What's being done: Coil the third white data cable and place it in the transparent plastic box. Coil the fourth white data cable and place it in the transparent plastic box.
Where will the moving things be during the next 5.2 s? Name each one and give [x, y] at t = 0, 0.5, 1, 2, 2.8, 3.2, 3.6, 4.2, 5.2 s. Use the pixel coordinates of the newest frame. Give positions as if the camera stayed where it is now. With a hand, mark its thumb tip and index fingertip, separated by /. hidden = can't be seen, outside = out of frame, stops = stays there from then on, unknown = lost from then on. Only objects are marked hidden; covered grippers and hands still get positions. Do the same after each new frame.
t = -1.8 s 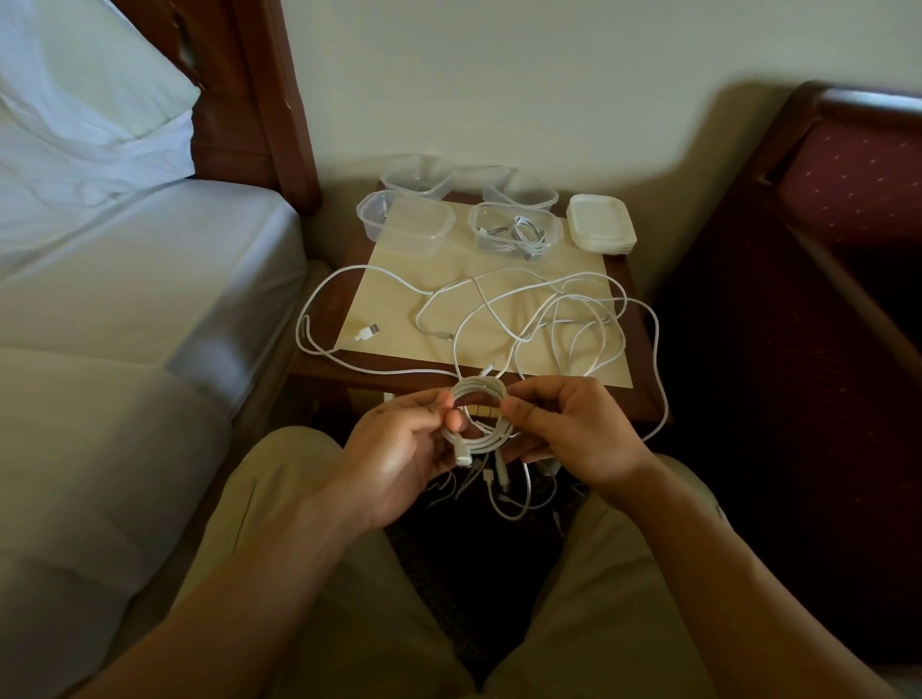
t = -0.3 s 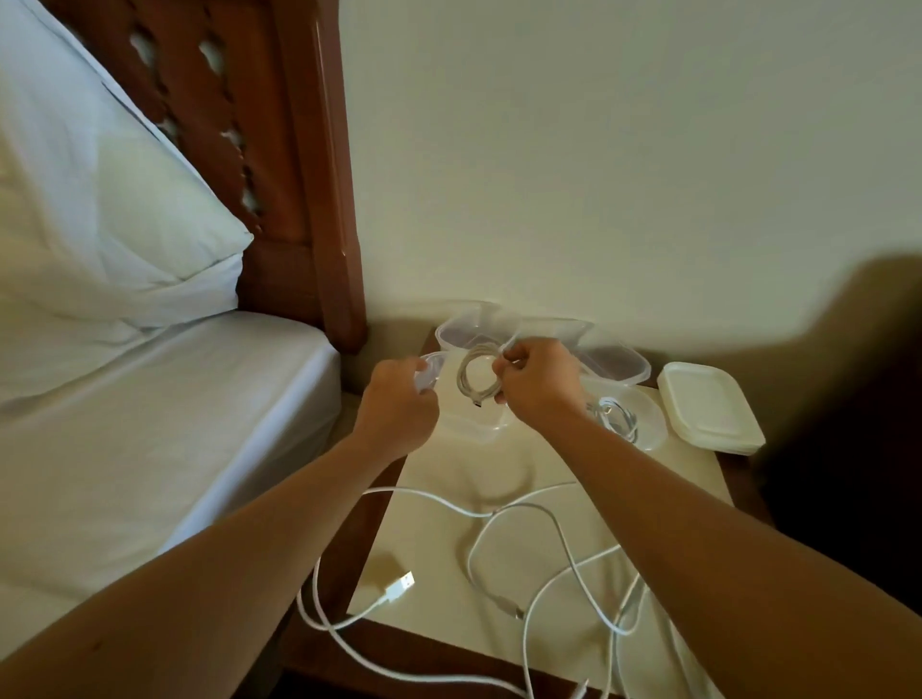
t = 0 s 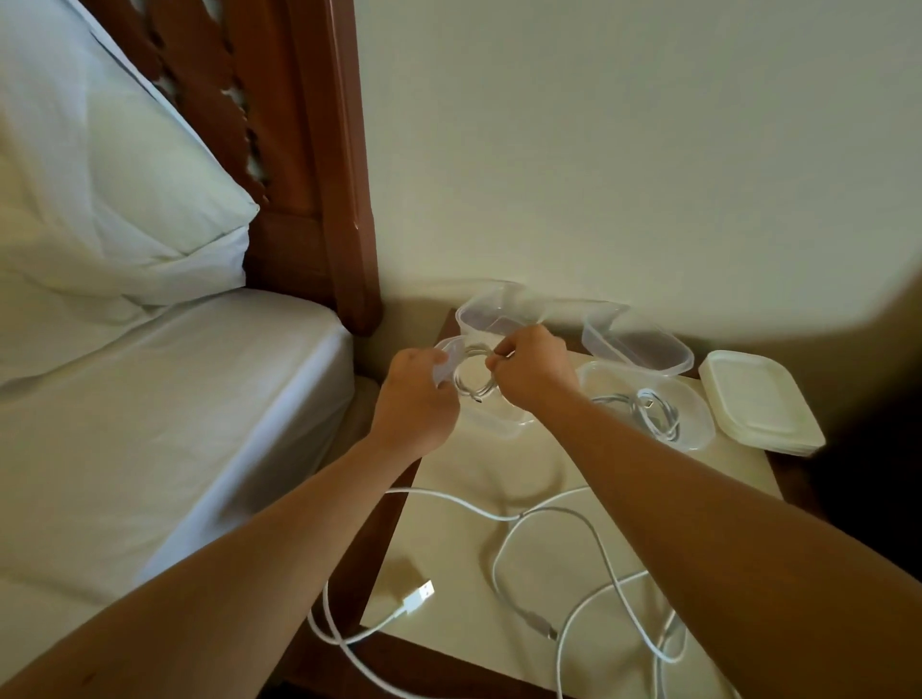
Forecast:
white data cable: [591, 584] [591, 584] [591, 584] [727, 623] [735, 586] [709, 601] [710, 658] [698, 669] [521, 624]
left hand: [443, 379]/[448, 354] [436, 381]/[443, 360] [479, 407]/[489, 383] [765, 671]/[768, 616] outside/[843, 678] outside outside outside outside
right hand: [494, 354]/[496, 360] [482, 357]/[484, 366] [562, 359]/[563, 391] [881, 587]/[838, 554] outside outside outside outside outside

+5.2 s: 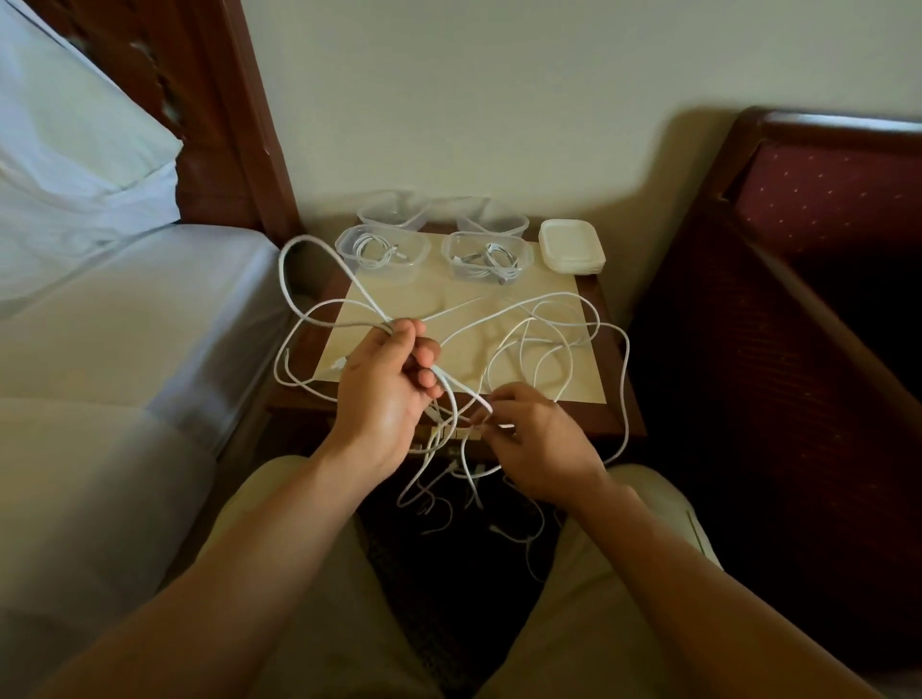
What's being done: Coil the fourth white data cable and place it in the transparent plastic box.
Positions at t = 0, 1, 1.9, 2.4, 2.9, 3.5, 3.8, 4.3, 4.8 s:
white data cable: [396, 334] [398, 382] [441, 392] [454, 428] [454, 490] [473, 463] [485, 460] [477, 452] [451, 470]
left hand: [406, 327]/[423, 334] [414, 372]/[421, 353] [471, 381]/[460, 368] [443, 392]/[445, 422] [424, 404]/[359, 408] [456, 415]/[466, 415] [453, 454]/[477, 473] [481, 483]/[491, 507] [453, 470]/[437, 480]
right hand: [482, 421]/[474, 422] [535, 382]/[491, 353] [557, 348]/[534, 332] [488, 400]/[488, 427] [502, 449]/[488, 467] [466, 428]/[465, 463] [484, 388]/[439, 397] [471, 399]/[451, 384] [472, 439]/[473, 481]

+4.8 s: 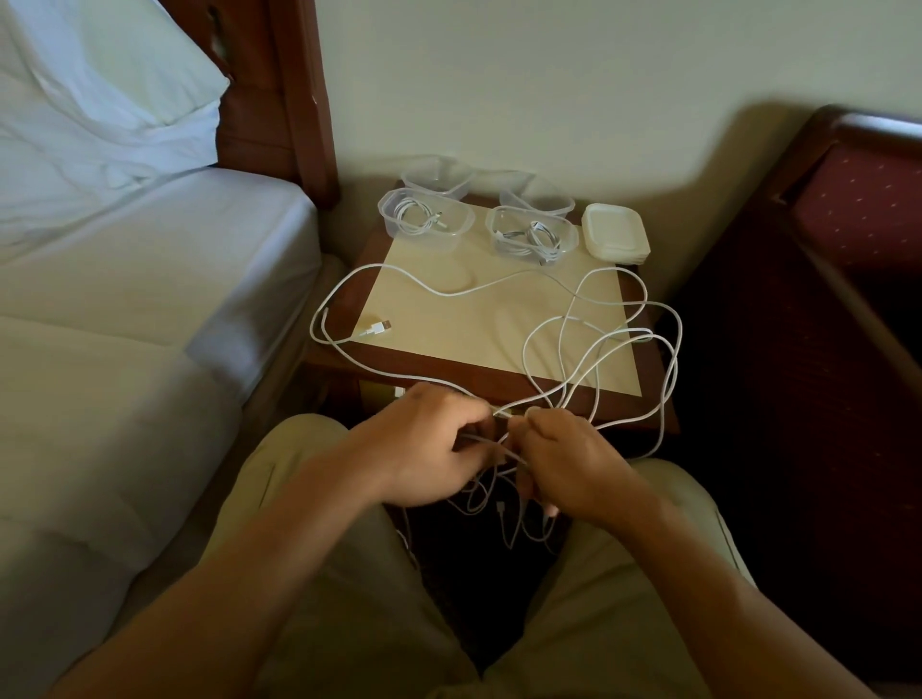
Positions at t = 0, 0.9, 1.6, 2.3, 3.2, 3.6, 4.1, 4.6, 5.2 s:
white data cable: [497, 444] [543, 425] [520, 462] [515, 469] [524, 445] [520, 467] [509, 473] [540, 427] [512, 444]
left hand: [502, 444]/[486, 452] [519, 439]/[532, 458] [519, 452]/[511, 447] [515, 401]/[511, 424] [522, 462]/[514, 459] [492, 405]/[505, 410] [496, 403]/[519, 421] [533, 456]/[525, 497] [493, 455]/[484, 474]
right hand: [519, 416]/[515, 457] [576, 342]/[522, 367] [513, 422]/[510, 485] [512, 403]/[510, 470] [515, 419]/[519, 466] [518, 396]/[514, 459] [513, 403]/[509, 455] [558, 354]/[504, 380] [506, 429]/[500, 482]

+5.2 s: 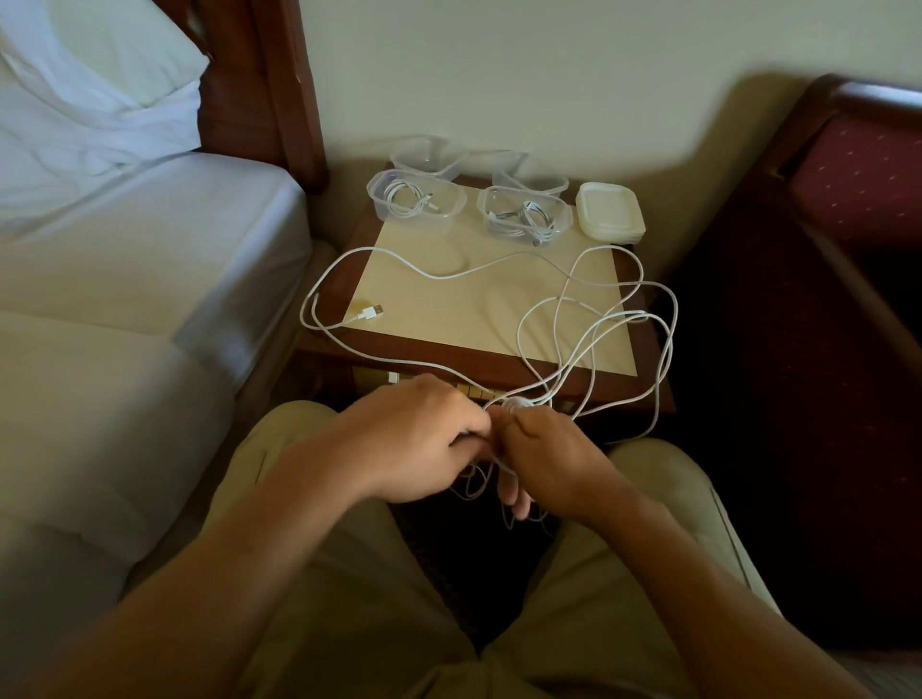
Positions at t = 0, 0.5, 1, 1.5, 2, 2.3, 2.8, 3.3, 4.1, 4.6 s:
white data cable: [507, 425] [515, 442] [487, 421] [495, 413] [492, 408] [491, 407] [489, 411] [483, 420] [482, 414] [481, 428]
left hand: [488, 436]/[480, 456] [497, 385]/[503, 409] [461, 357]/[459, 367] [463, 357]/[468, 385] [476, 400]/[502, 397] [474, 410]/[495, 403] [471, 408]/[488, 391] [467, 386]/[483, 393] [464, 392]/[460, 373] [457, 382]/[456, 389]
right hand: [501, 411]/[496, 464] [521, 342]/[493, 457] [499, 373]/[467, 398] [513, 384]/[505, 417] [520, 370]/[508, 403] [517, 368]/[510, 397] [516, 381]/[495, 390] [511, 394]/[494, 406] [509, 397]/[490, 390] [523, 427]/[488, 389]

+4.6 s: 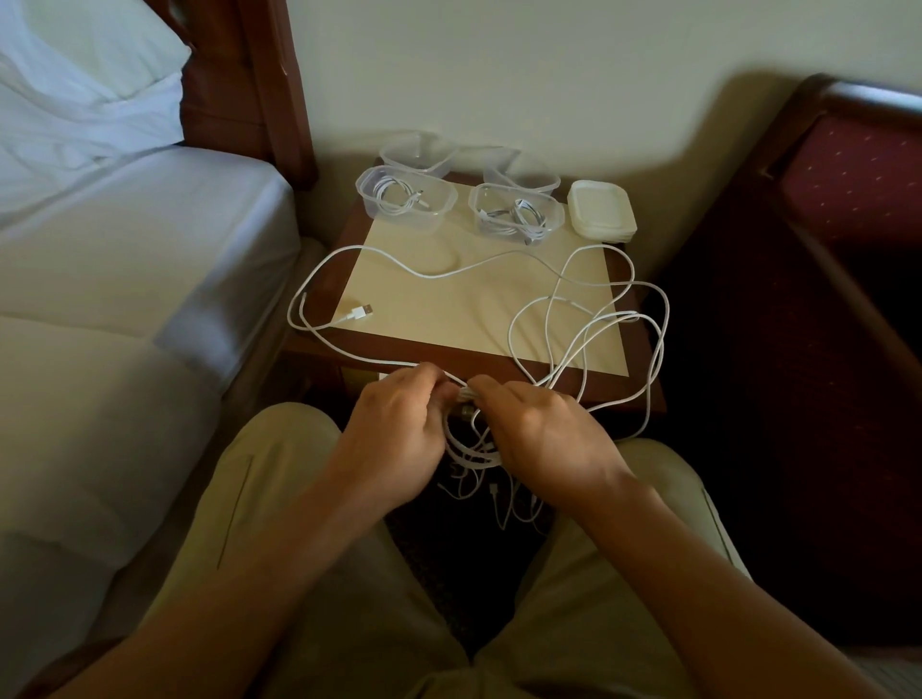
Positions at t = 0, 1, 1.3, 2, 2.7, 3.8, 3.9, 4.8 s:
white data cable: [473, 431] [472, 439] [472, 440] [463, 435] [470, 419] [460, 415] [460, 413] [465, 421]
left hand: [448, 385]/[447, 392] [459, 393]/[491, 399] [461, 398]/[492, 401] [450, 383]/[476, 404] [451, 377]/[481, 380] [447, 383]/[454, 372] [449, 382]/[451, 373] [425, 379]/[430, 393]
right hand: [514, 429]/[479, 391] [511, 402]/[488, 419] [520, 403]/[500, 397] [466, 421]/[482, 431] [475, 412]/[471, 413] [513, 424]/[480, 426] [494, 399]/[475, 420] [485, 399]/[484, 421]

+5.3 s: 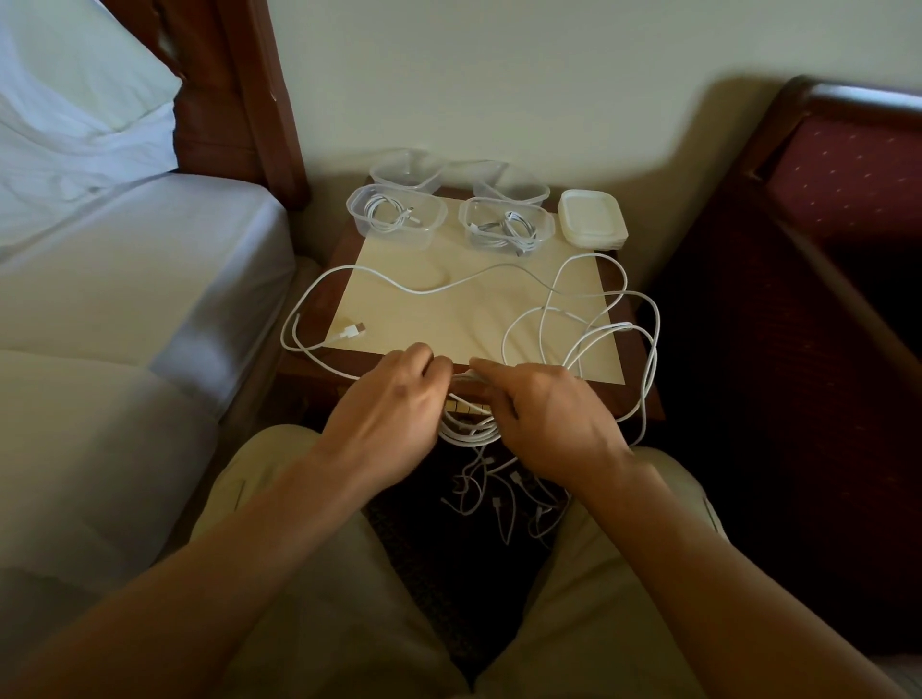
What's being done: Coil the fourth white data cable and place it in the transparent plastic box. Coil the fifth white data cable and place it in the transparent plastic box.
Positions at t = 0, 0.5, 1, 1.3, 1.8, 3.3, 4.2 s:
white data cable: [467, 411] [477, 400] [472, 316] [454, 229] [404, 179] [427, 203] [427, 203]
long white USB cable: [425, 291] [425, 291] [425, 291] [425, 291] [425, 291] [425, 291] [537, 248]
left hand: [413, 401]/[430, 394] [449, 355]/[457, 373] [437, 289]/[444, 295] [407, 212]/[412, 210] [374, 198]/[377, 188] [581, 419]/[580, 362] [502, 283]/[534, 246]
right hand: [494, 381]/[469, 359] [500, 374]/[497, 393] [490, 302]/[488, 303] [472, 221]/[471, 219] [417, 168]/[414, 170] [582, 289]/[609, 271] [578, 246]/[567, 249]

